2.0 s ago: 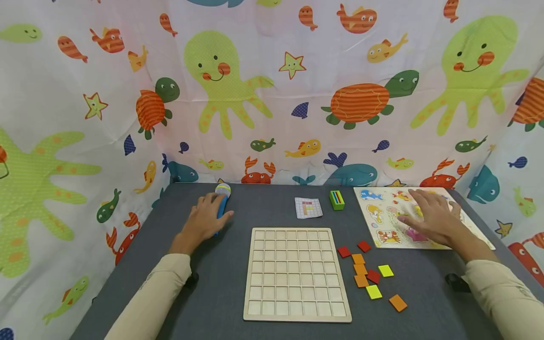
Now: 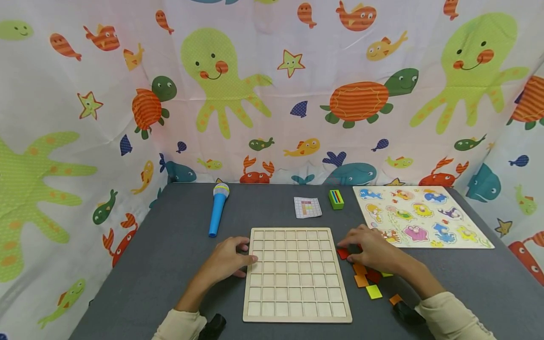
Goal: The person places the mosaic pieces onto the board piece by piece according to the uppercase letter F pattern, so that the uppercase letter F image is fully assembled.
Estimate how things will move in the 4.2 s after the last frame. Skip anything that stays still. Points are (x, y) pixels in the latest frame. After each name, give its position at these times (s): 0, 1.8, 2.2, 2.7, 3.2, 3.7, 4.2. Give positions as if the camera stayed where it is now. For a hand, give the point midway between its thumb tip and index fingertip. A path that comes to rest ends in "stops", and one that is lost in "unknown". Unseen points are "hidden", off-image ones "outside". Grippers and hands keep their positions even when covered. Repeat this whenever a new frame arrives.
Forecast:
red square tile: (343, 253) (305, 246) (295, 244) (286, 244) (282, 243) stops
right hand: (342, 251) (307, 246) (297, 243) (288, 243) (283, 244) stops

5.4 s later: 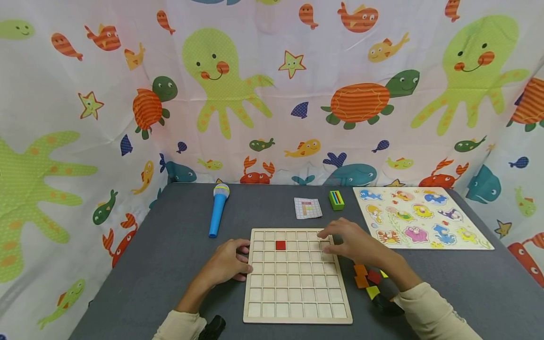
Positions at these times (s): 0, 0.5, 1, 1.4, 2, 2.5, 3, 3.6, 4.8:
red square tile: (364, 246) (364, 246) (364, 246) (364, 248) (363, 248) (354, 245) (335, 242) (313, 243) (293, 245)
right hand: (322, 242) (345, 243) (359, 246) (363, 248) (363, 249) (352, 246) (334, 241) (314, 242) (295, 244)

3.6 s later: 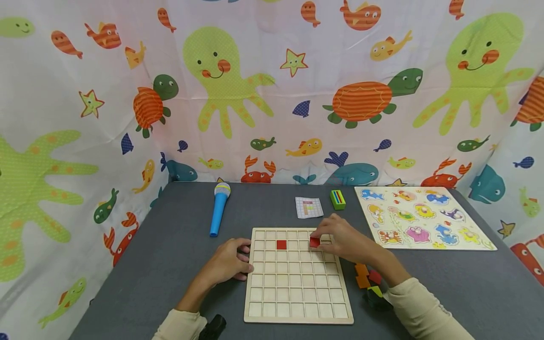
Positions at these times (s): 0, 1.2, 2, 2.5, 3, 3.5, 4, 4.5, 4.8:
red square tile: (314, 243) (294, 244) stops
right hand: (315, 242) (296, 244) (295, 244) (297, 243) (311, 246) (334, 251) (353, 258) (367, 267) (371, 273)

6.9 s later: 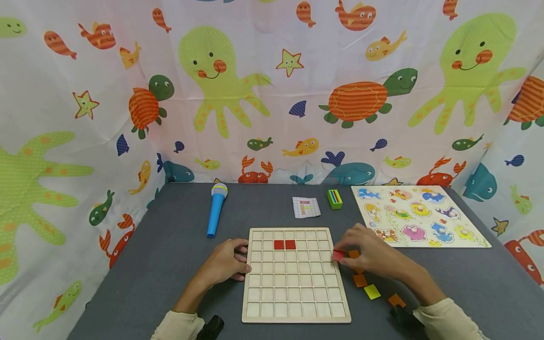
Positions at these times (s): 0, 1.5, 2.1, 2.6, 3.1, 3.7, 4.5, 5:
red square tile: (338, 255) (303, 244) stops
right hand: (337, 256) (303, 243) (302, 244) (306, 243) (323, 242) (342, 246) (353, 250) (352, 252)

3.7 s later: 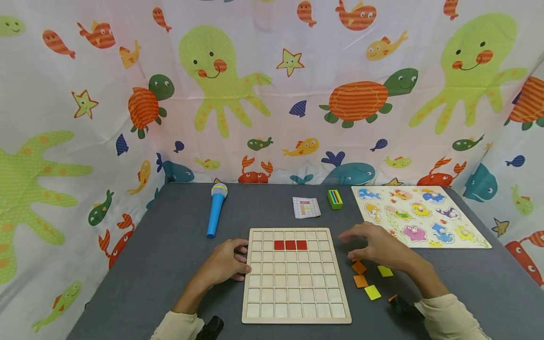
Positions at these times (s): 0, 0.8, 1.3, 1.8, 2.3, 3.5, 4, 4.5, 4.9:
orange square tile: (354, 258) (354, 258) (354, 255) (353, 252) (340, 248) (296, 249) (286, 251) (281, 253) (279, 254)
right hand: (343, 246) (354, 250) (352, 252) (351, 251) (337, 248) (297, 250) (286, 252) (281, 253) (281, 254)

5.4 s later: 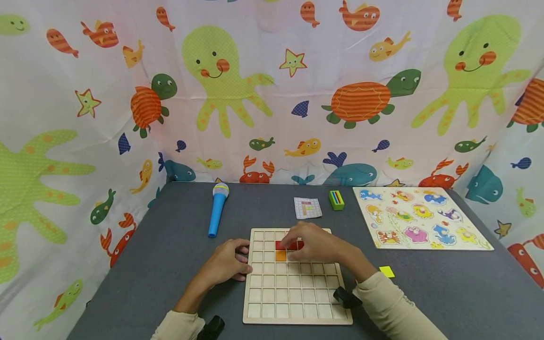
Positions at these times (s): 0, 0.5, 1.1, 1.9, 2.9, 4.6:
orange square tile: (359, 269) (359, 269) (359, 269) (359, 269) (361, 269) (307, 259)
right hand: (286, 252) (303, 251) (330, 255) (355, 264) (357, 269) (307, 258)

